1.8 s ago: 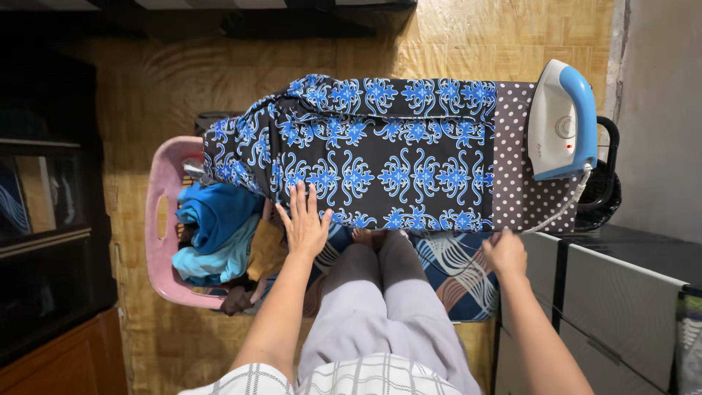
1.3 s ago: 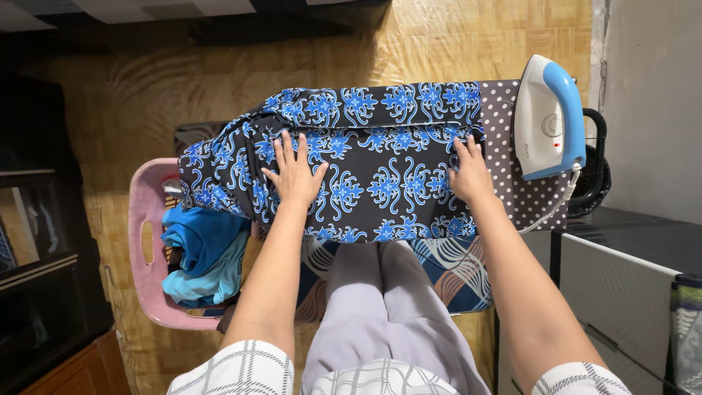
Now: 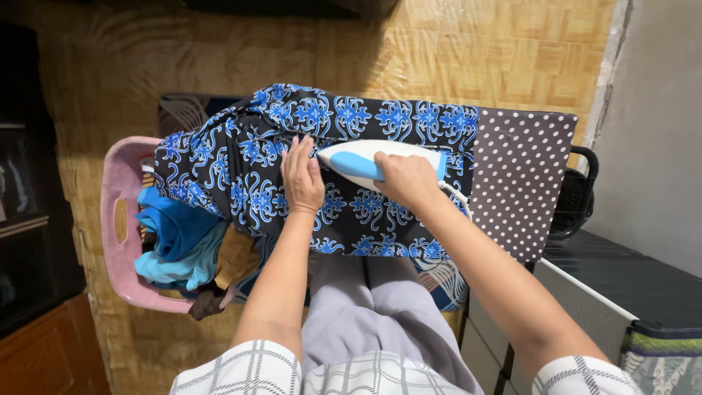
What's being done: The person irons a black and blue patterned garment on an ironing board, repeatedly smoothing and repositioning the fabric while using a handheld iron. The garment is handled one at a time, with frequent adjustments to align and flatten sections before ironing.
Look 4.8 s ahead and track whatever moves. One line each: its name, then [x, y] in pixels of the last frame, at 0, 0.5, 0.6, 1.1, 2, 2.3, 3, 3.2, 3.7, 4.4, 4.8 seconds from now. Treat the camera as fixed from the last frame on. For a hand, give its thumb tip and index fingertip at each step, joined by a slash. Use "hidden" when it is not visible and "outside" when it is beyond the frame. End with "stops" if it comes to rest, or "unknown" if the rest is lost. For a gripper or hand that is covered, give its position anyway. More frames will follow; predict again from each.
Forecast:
black and blue patterned garment: [329, 181] [329, 181] [329, 181] [329, 181] [329, 181] [302, 168] [296, 159] [288, 155] [294, 159] [266, 176] [298, 179]
white and blue iron: [378, 165] [429, 163] [433, 167] [440, 212] [308, 190] [285, 195] [245, 174] [238, 179] [221, 172] [278, 222] [443, 180]
left hand: [314, 156]/[311, 138] [333, 171]/[315, 139] [335, 171]/[316, 139] [333, 172]/[314, 139] [222, 177]/[178, 159] [199, 172]/[185, 165] [185, 179]/[191, 180] [177, 181]/[184, 179] [187, 174]/[195, 180] [181, 174]/[146, 162] [277, 183]/[271, 162]
right hand: [379, 182]/[387, 168] [433, 175]/[440, 168] [439, 184]/[446, 175] [451, 236]/[451, 226] [317, 198]/[332, 194] [308, 203]/[319, 195] [276, 182]/[290, 174] [267, 188]/[278, 176] [252, 178]/[264, 170] [313, 236]/[319, 218] [460, 203]/[473, 195]

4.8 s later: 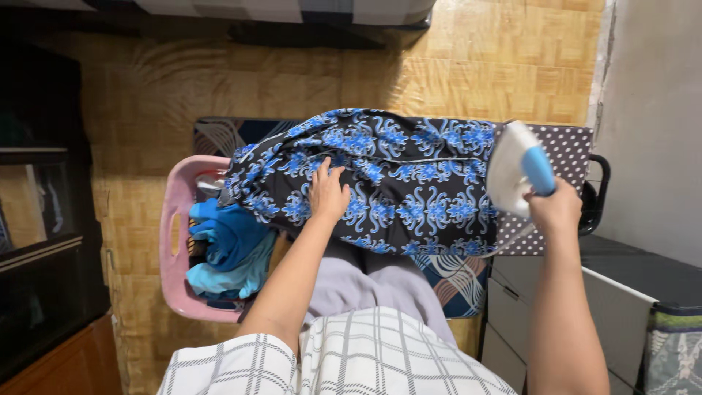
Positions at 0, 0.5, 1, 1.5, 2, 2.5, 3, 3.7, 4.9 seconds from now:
black and blue patterned garment: [373, 181] [382, 182] [379, 187] [371, 185] [374, 202] [377, 203] [373, 205] [391, 274] [402, 188]
white and blue iron: [521, 170] [582, 171] stops
left hand: [347, 188]/[342, 168] [344, 200]/[346, 179] [344, 211]/[346, 202] [343, 243]/[341, 237] [336, 253]/[339, 244] [315, 193]/[300, 177] [320, 207]/[317, 194] [290, 278]/[294, 269] [329, 153]/[298, 133]
right hand: [523, 196]/[535, 188] [549, 180]/[564, 178] [482, 180]/[498, 177] [492, 229]/[493, 232] [485, 260]/[487, 263] [476, 227]/[487, 221] [454, 206]/[465, 204] [509, 277]/[510, 272] [498, 152]/[528, 121]

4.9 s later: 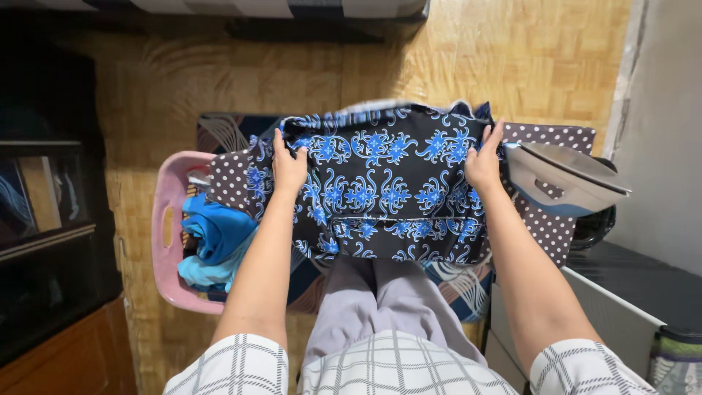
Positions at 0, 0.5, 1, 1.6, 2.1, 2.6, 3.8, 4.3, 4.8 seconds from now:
black and blue patterned garment: [378, 184] [381, 180] [390, 182] [380, 196] [380, 196] [380, 196] [380, 196] [362, 206] [364, 200]
white and blue iron: [562, 179] [562, 179] [562, 179] [519, 149] [391, 147] [450, 146] [414, 196] [353, 164] [350, 160]
left hand: [302, 147]/[272, 127] [360, 189]/[325, 149] [355, 198]/[325, 150] [350, 204]/[330, 145] [350, 207]/[325, 148] [350, 209]/[327, 156] [339, 206]/[319, 156] [304, 179]/[300, 158] [256, 178]/[249, 174]
right hand: [474, 148]/[505, 116] [464, 212]/[475, 190] [500, 201]/[521, 206] [531, 169]/[531, 160] [389, 161]/[402, 153] [458, 151]/[467, 146] [423, 206]/[432, 204] [357, 172]/[367, 167] [354, 172]/[362, 161]

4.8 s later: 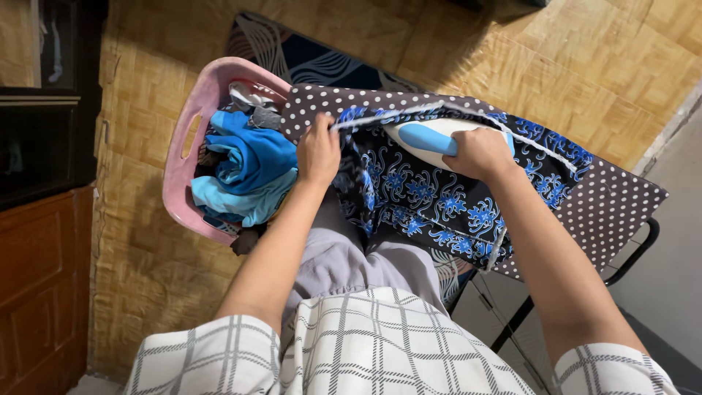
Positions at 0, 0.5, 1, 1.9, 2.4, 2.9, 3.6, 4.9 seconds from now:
black and blue patterned garment: [439, 187] [432, 176] [443, 157] [432, 157] [444, 172] [515, 220] [527, 245] [467, 344]
white and blue iron: [448, 143] [414, 123] [413, 156] [403, 184] [499, 213] [634, 220] [665, 319] [665, 319]
left hand: [339, 128]/[333, 121] [337, 93]/[336, 87] [332, 90]/[332, 87] [326, 103]/[319, 92] [373, 148]/[360, 151] [524, 273]/[503, 265] [551, 370]/[570, 362] outside
right hand: [448, 158]/[458, 148] [415, 140]/[425, 131] [417, 181]/[423, 169] [398, 204]/[407, 201] [511, 240]/[519, 228] [595, 221]/[606, 223] [560, 319]/[594, 289] outside

